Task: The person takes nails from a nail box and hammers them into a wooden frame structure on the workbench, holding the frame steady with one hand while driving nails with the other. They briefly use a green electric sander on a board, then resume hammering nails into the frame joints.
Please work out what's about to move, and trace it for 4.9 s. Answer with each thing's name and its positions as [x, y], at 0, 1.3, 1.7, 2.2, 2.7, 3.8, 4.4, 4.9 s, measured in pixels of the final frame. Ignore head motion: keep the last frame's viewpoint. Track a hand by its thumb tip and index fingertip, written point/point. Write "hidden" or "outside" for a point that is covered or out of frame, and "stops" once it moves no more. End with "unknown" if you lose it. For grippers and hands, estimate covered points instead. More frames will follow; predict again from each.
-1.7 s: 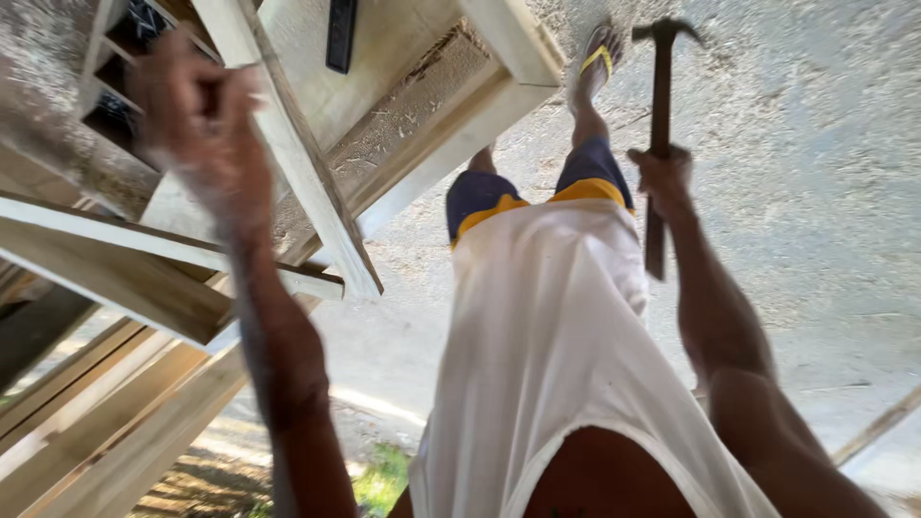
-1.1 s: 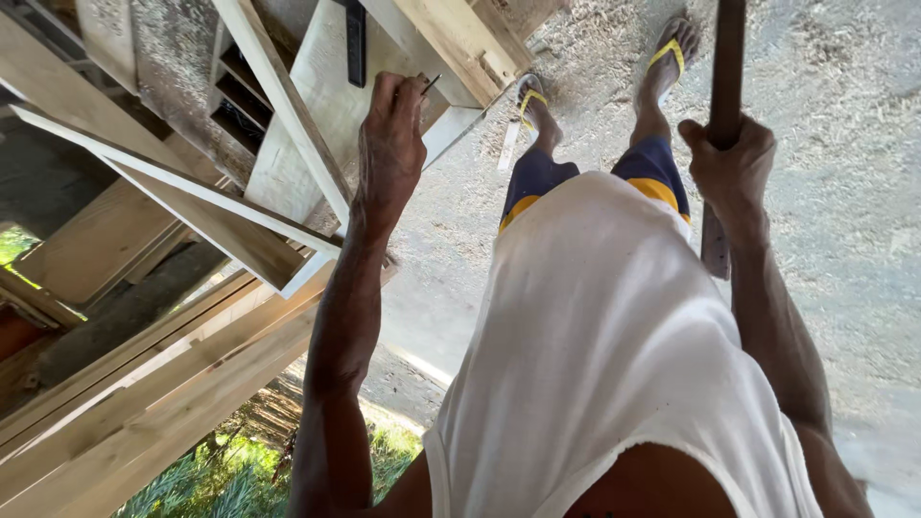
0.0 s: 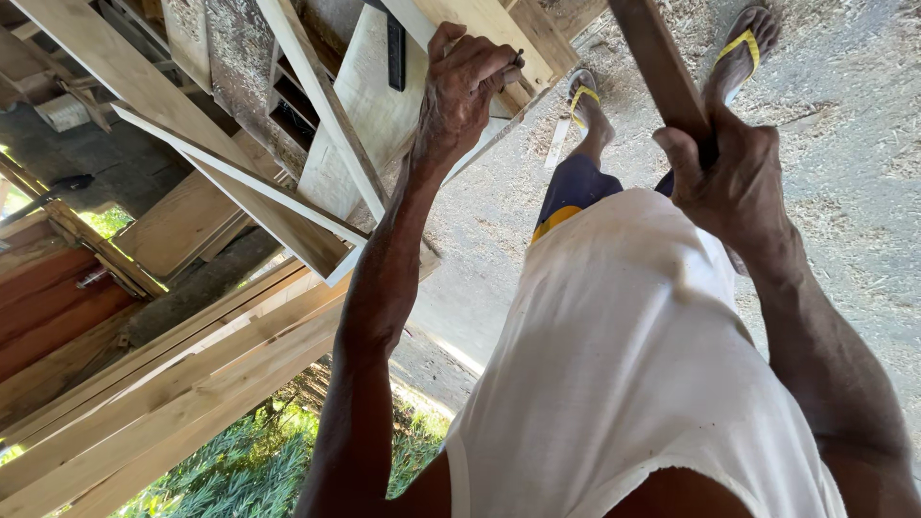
claw hammer with wooden handle: [676, 94] [762, 183] [775, 128] [795, 181] [771, 166] [774, 202] [653, 169] [531, 78]
metal nail: [517, 58] [510, 115] [510, 115] [510, 115] [510, 115] [510, 115] hidden hidden
left hand: [511, 64]/[513, 60] [474, 181]/[449, 157] [478, 184]/[451, 157] [483, 187]/[457, 159] [483, 185]/[456, 154] [486, 185]/[463, 155] [494, 169]/[462, 151] [420, 141]/[403, 132]
right hand: [662, 137]/[681, 140] [765, 127]/[770, 100] [752, 144]/[762, 122] [814, 121]/[819, 110] [698, 171]/[716, 164] [754, 129]/[773, 152] [636, 193]/[671, 205] [516, 127]/[535, 121]

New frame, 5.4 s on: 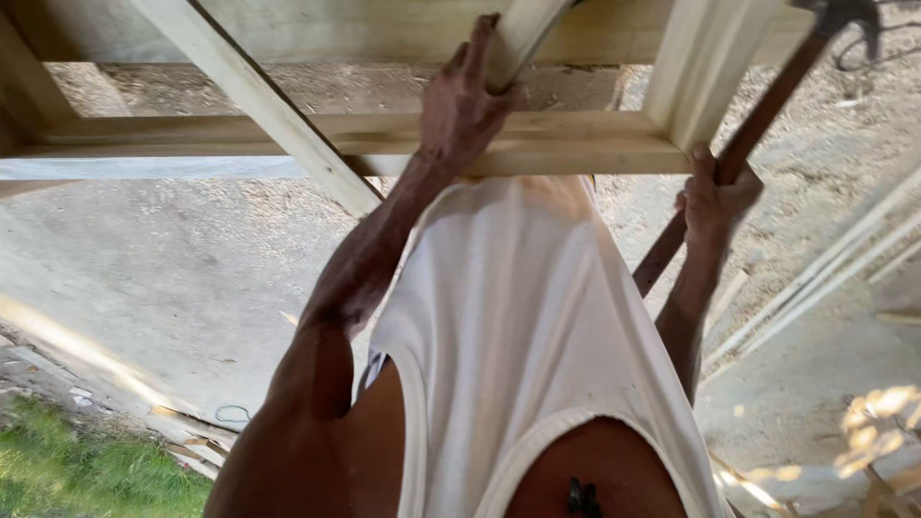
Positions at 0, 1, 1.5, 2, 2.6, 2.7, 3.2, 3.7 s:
claw hammer with wooden handle: [748, 137] hidden hidden [809, 135] [844, 136] [846, 131] outside outside
black L-shaped try square: hidden hidden hidden [660, 53] [713, 78] [719, 69] [754, 23] outside
long narrow wooden strip: [521, 36] [404, 120] [451, 81] stops
left hand: [523, 90]/[488, 14] [381, 40]/[343, 2] unknown

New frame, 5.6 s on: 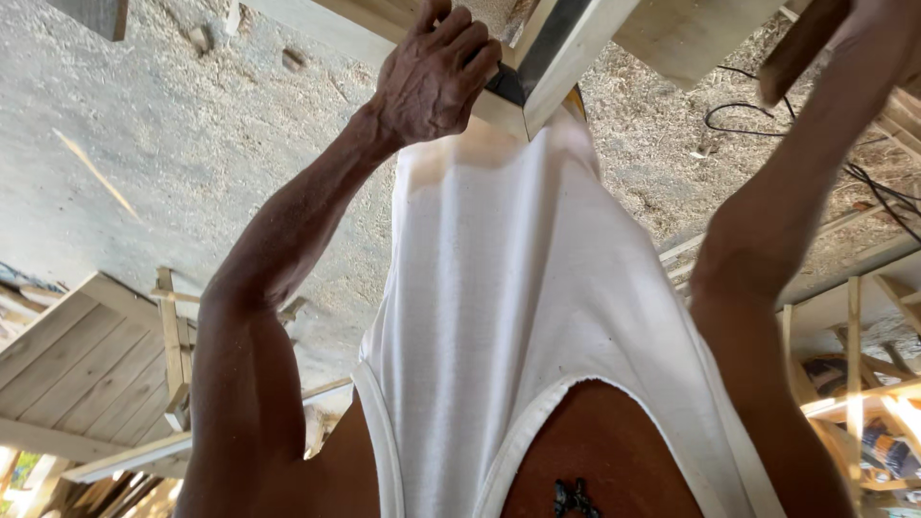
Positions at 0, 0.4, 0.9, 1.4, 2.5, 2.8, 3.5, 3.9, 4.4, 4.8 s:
claw hammer with wooden handle: [806, 40] [746, 94] [741, 99] [797, 2] outside outside outside outside outside hidden
black L-shaped try square: [544, 50] [541, 56] [541, 47] outside outside outside outside outside outside hidden
green electric planer: hidden hidden hidden outside outside outside outside outside outside [858, 236]
left hand: [482, 69]/[481, 61] [494, 58]/[496, 48] [500, 52]/[500, 41] [482, 70]/[494, 54] [470, 51]/[476, 47] [478, 37]/[481, 34] [497, 24]/outside [519, 85]/[491, 53] [499, 72]/[487, 21] [461, 57]/[483, 0]
right hand: outside [698, 114]/[697, 109] [689, 116]/[687, 119] [727, 45]/[730, 56] unknown

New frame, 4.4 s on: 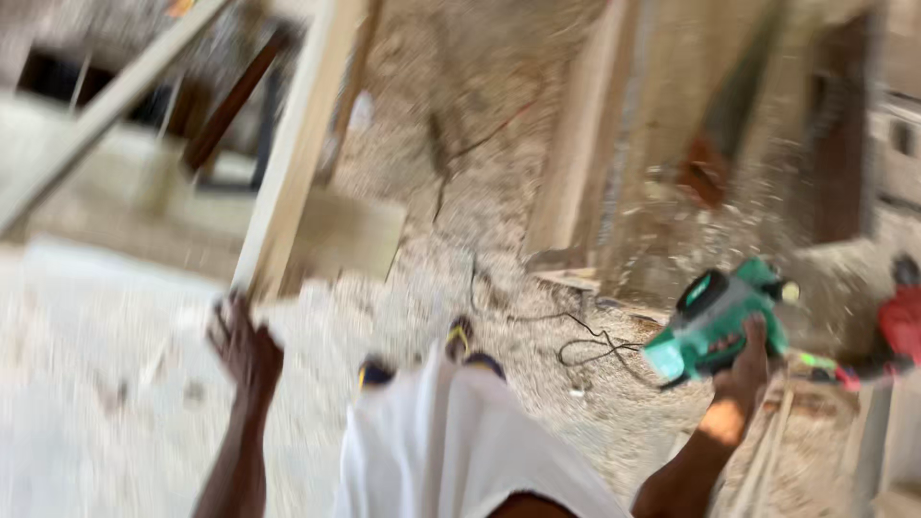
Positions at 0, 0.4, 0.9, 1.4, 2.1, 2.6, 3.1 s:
green electric planer: [717, 324] [523, 347] [304, 330] [254, 306] [218, 280] [263, 296] hidden
left hand: [264, 325]/[240, 293] [230, 319]/[224, 279] [296, 458]/[284, 450] [313, 441]/[315, 436] [294, 422]/[295, 417] [297, 417]/[300, 412] [275, 391]/[279, 385]
right hand: [759, 313]/[750, 318] [560, 337]/[547, 350] [316, 340]/[345, 341] [260, 312]/[295, 316] [229, 287]/[262, 292] [273, 310]/[314, 306] unknown

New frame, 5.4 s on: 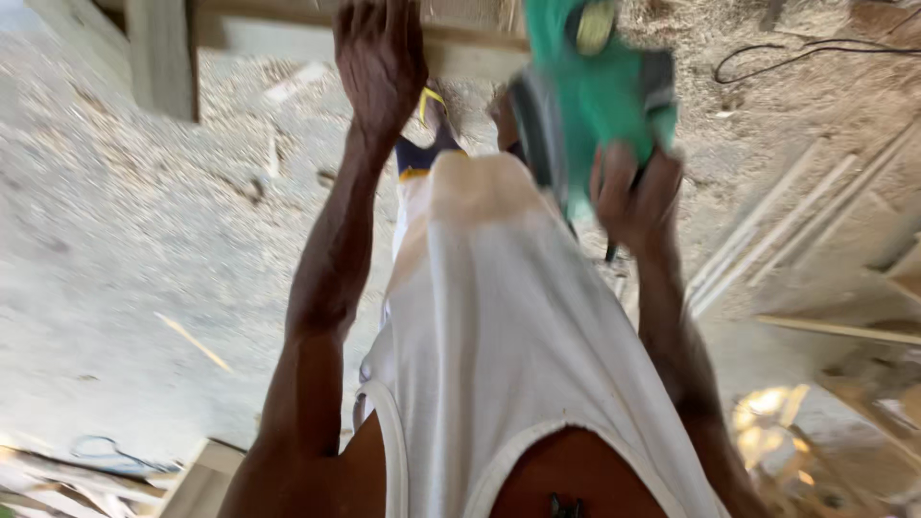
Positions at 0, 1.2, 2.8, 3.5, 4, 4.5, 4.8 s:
green electric planer: [593, 101] outside outside hidden hidden hidden hidden
long narrow wooden strip: [163, 55] [163, 55] [163, 55] [163, 55] [163, 55] outside outside
left hand: [412, 4]/outside [472, 61]/[458, 56] outside outside outside outside outside
right hand: [607, 141]/[620, 136] outside outside outside outside outside outside

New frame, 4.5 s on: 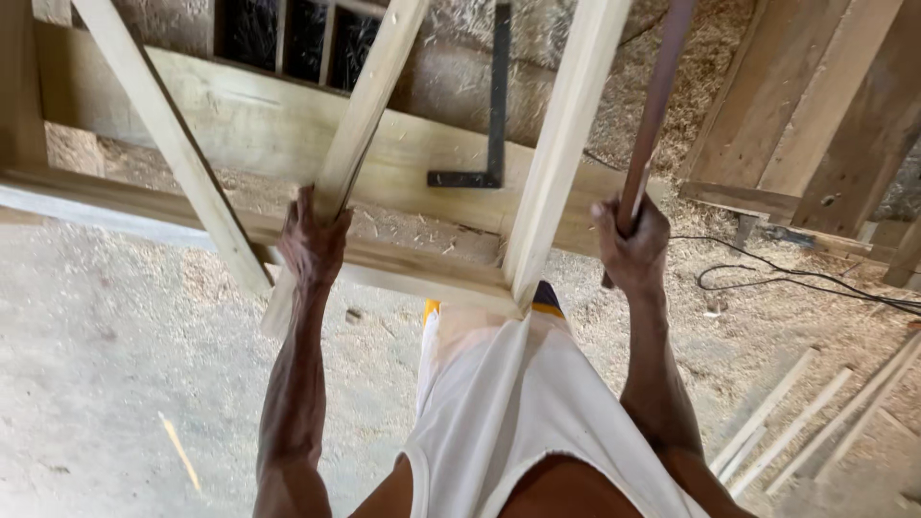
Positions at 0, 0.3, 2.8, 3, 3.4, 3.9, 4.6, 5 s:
claw hammer with wooden handle: [653, 115] [678, 167] [651, 282] [639, 278] [643, 263] [647, 242] [647, 225] [643, 198]
long narrow wooden strip: [367, 101] [424, 127] [446, 43] stops
left hand: [349, 214]/[312, 186] [378, 216]/[343, 183] [279, 34]/[245, 20] [274, 28]/[249, 16] [256, 13]/[242, 19] [223, 10]/[225, 6] [227, 19]/[207, 5] [223, 10]/outside
right hand: [595, 205]/[606, 210] [626, 253]/[631, 257] [613, 334]/[619, 341] [608, 328]/[614, 337] [613, 322]/[622, 329] [618, 307]/[627, 313] [618, 296]/[630, 301] [602, 267]/[612, 271]

